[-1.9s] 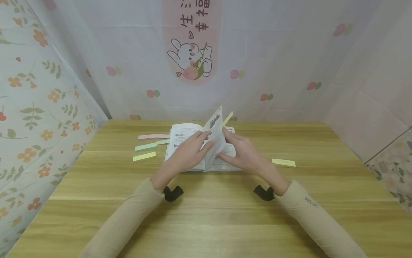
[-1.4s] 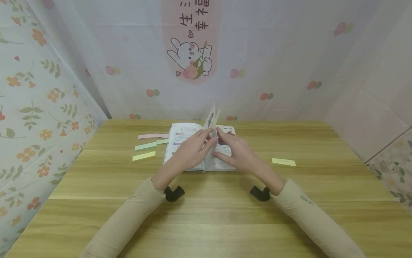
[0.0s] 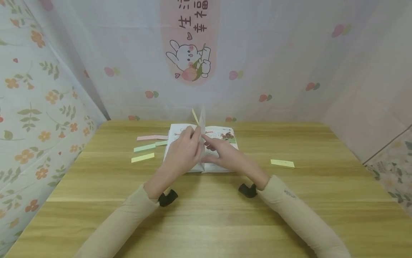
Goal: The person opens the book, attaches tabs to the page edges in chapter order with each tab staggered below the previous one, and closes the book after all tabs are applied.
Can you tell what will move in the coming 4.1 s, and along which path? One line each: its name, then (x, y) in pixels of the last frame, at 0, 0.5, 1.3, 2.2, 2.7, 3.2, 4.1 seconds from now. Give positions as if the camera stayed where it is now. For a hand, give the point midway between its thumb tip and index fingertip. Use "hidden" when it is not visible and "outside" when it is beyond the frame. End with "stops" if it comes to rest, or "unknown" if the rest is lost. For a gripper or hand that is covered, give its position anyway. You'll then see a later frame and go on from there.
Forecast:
left hand: (201, 135) (189, 139) (175, 153) (176, 162) (182, 163) (190, 163) (191, 163)
right hand: (203, 147) (200, 150) (197, 156) (196, 159) (195, 161) (194, 160) (198, 144)

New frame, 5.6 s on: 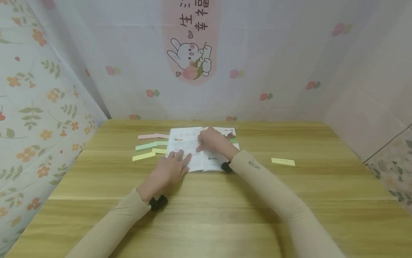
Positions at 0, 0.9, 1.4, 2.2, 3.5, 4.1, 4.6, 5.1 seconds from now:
right hand: (201, 148) (200, 157) (200, 156) (201, 159) (201, 160) (208, 154) (217, 151) (229, 153)

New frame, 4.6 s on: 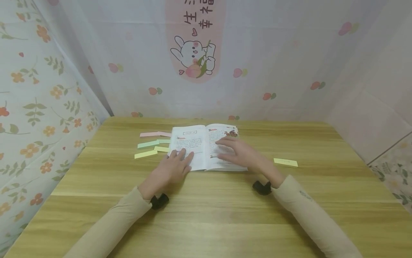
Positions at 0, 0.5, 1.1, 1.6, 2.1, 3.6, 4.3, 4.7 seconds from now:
yellow sticky tab: (286, 162) (286, 162) hidden hidden (283, 161) (282, 157) (278, 147) (275, 144)
right hand: (219, 151) (231, 153) (251, 155) (270, 155) (281, 161) (286, 161) (282, 151) (280, 147)

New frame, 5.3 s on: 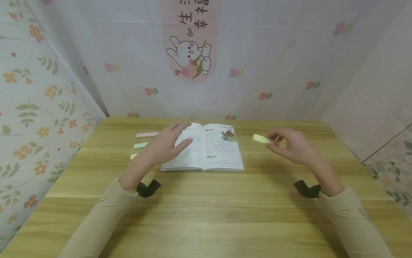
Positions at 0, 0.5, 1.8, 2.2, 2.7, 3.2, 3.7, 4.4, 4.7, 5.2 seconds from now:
yellow sticky tab: (263, 140) (249, 134) (226, 131) (226, 131) (229, 130) (229, 128) (232, 128) stops
yellow backing strip: hidden hidden hidden hidden (222, 132) (220, 131) (217, 133) (199, 139) (193, 143) (181, 146)
left hand: (193, 132) (202, 130) (223, 133) (223, 134) (222, 135) (217, 135) (212, 136) (194, 143) (187, 147) (176, 150)
right hand: (269, 143) (255, 137) (231, 134) (231, 134) (231, 133) (233, 131) (237, 130) stops

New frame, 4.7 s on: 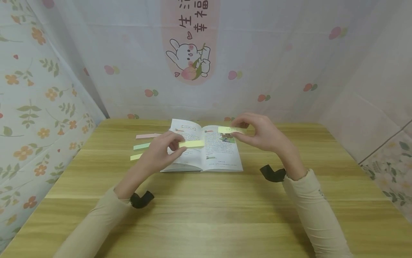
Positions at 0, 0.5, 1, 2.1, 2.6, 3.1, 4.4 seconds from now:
yellow backing strip: (192, 144) (181, 147) (166, 150) (151, 154) (145, 156) (143, 162) (142, 164)
left hand: (187, 147) (176, 151) (160, 154) (146, 157) (140, 159) (137, 166) (138, 166)

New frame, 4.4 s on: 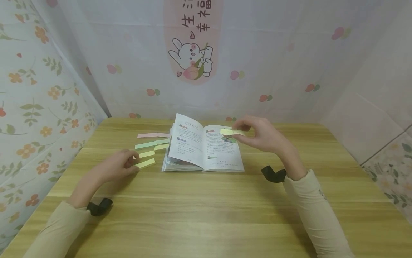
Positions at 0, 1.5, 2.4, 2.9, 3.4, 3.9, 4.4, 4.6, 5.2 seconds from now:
yellow sticky tab: (232, 133) (235, 142) (241, 151) (243, 156) stops
left hand: (140, 165) (177, 151) (194, 160) (202, 163) (209, 163) (216, 163) (224, 163) (227, 163) (234, 164)
right hand: (236, 135) (240, 144) (246, 154) (248, 158) stops

